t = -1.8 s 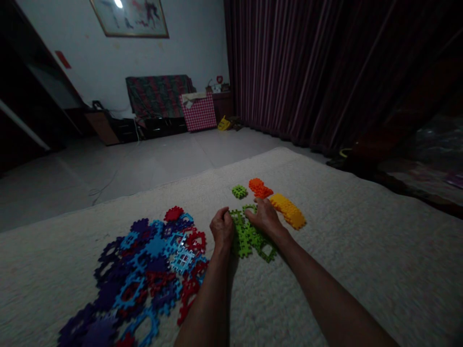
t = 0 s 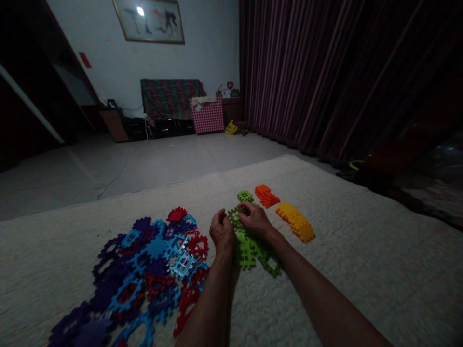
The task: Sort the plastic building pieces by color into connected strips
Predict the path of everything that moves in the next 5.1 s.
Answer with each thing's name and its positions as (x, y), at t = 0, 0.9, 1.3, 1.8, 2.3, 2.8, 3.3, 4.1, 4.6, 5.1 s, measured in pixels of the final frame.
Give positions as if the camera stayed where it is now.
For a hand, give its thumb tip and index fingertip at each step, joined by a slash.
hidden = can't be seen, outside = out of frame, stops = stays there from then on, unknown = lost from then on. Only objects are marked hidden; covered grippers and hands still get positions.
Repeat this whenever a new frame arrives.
green square lattice piece: (236, 216) (239, 219) (255, 206) stops
left hand: (225, 218)/(224, 210) (218, 220)/(213, 211) (215, 220)/(210, 210) (216, 220)/(212, 209) (214, 220)/(213, 209) (237, 232)/(235, 221) (243, 248)/(240, 234) (236, 224)/(237, 218) (218, 227)/(220, 218) (239, 227)/(241, 219)
right hand: (241, 214)/(238, 208) (240, 226)/(239, 218) (255, 207)/(257, 199) (254, 209)/(254, 201) (262, 225)/(259, 223) (255, 233)/(252, 228) (256, 233)/(252, 229) (259, 228)/(255, 226) stops

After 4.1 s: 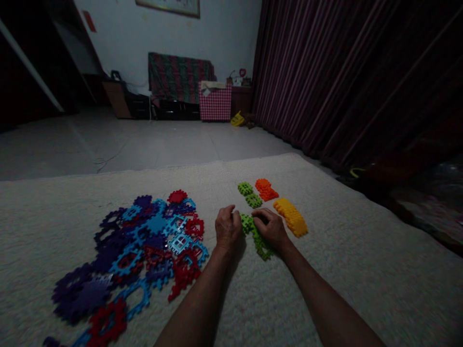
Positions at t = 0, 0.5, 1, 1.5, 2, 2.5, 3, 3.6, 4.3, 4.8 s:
green square lattice piece: (247, 224) (247, 224) (247, 224) (246, 220) (246, 216) (262, 207) (251, 198) (247, 185) stops
green square window piece: hidden (241, 224) (240, 222) (240, 219) (239, 217) (237, 214) (237, 212) (234, 209) stops
left hand: (235, 212)/(236, 206) (217, 212)/(220, 205) (237, 215)/(240, 208) (239, 209)/(237, 202) (238, 209)/(238, 202) (228, 210)/(232, 203) (228, 209)/(232, 202) (225, 207)/(227, 200) stops
right hand: (256, 218)/(253, 216) (256, 218)/(252, 217) (259, 219)/(253, 214) (241, 226)/(241, 213) (246, 224)/(242, 208) (258, 206)/(256, 195) (247, 202)/(251, 194) (246, 188)/(248, 181) (236, 205)/(236, 195) (232, 210)/(233, 198)

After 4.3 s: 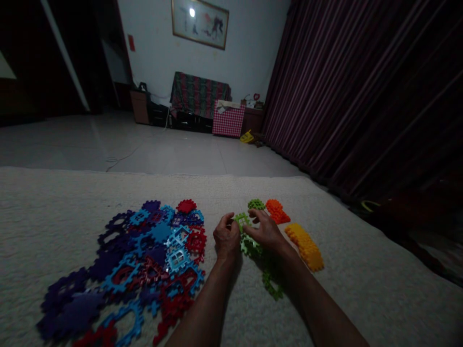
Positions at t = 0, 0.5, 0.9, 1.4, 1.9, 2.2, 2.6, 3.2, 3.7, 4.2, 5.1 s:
green square window piece: (242, 222) (244, 225) (265, 213) (263, 213) (262, 212) (261, 212) (261, 212) hidden hidden hidden hidden
green square window piece: (250, 246) (250, 246) (250, 246) (250, 246) (250, 246) (250, 246) (251, 243) (259, 217) (253, 232) (264, 216) (264, 218)
right hand: (246, 225)/(247, 213) (242, 229)/(243, 216) (258, 217)/(268, 206) (257, 216)/(265, 206) (259, 217)/(259, 213) (250, 250)/(248, 232) (251, 256)/(249, 244) (260, 222)/(254, 225) (258, 239)/(252, 224) (265, 225)/(262, 207) unknown

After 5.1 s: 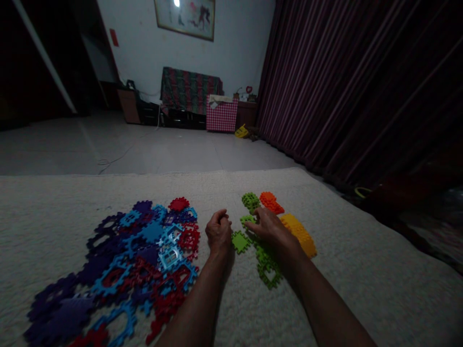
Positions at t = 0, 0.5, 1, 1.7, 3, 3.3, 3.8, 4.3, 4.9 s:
solid green square piece: (240, 242) (240, 242) (240, 242) (240, 242) (268, 232) (269, 232) (263, 215) (258, 211) (259, 212)

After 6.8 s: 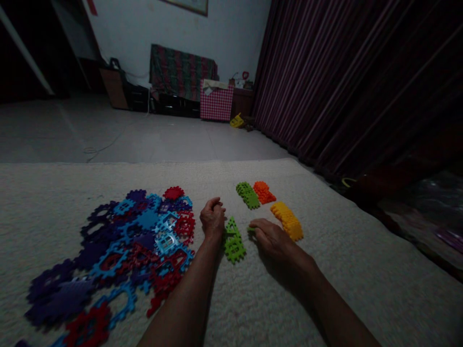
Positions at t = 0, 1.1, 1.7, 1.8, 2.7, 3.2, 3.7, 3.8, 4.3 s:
green square frame piece: (254, 231) (256, 203) (256, 204) (255, 205) (255, 205) (255, 205) (255, 205) (255, 205) hidden
green square lattice piece: (234, 251) (234, 251) (234, 251) (234, 251) (233, 250) (236, 242) (251, 228) (251, 228) (258, 210)
right hand: (259, 230)/(250, 231) (252, 206)/(258, 191) (252, 206)/(259, 195) (251, 206)/(259, 194) (240, 243)/(234, 239) (244, 238)/(244, 237) (250, 225)/(253, 216) (247, 229)/(252, 217) (255, 213)/(258, 199)

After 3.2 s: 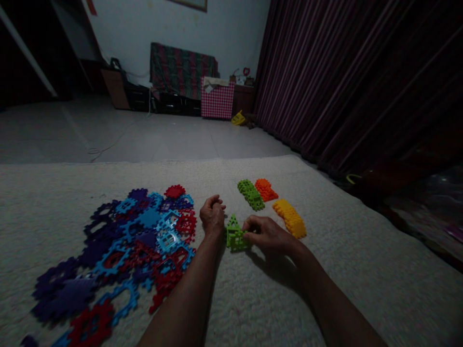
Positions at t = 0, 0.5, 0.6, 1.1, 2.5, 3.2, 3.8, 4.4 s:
green square lattice piece: (238, 240) (253, 226) (253, 226) (260, 208) (257, 202) (257, 202) hidden hidden
green square frame piece: hidden (234, 238) (234, 238) (234, 238) (250, 226) (256, 216) (261, 210) (260, 211)
right hand: (246, 236)/(246, 235) (252, 222)/(255, 214) (248, 226)/(254, 214) (257, 210)/(260, 197) (255, 220)/(250, 217) (251, 219)/(254, 208) (258, 211)/(261, 199) (234, 232)/(231, 227)

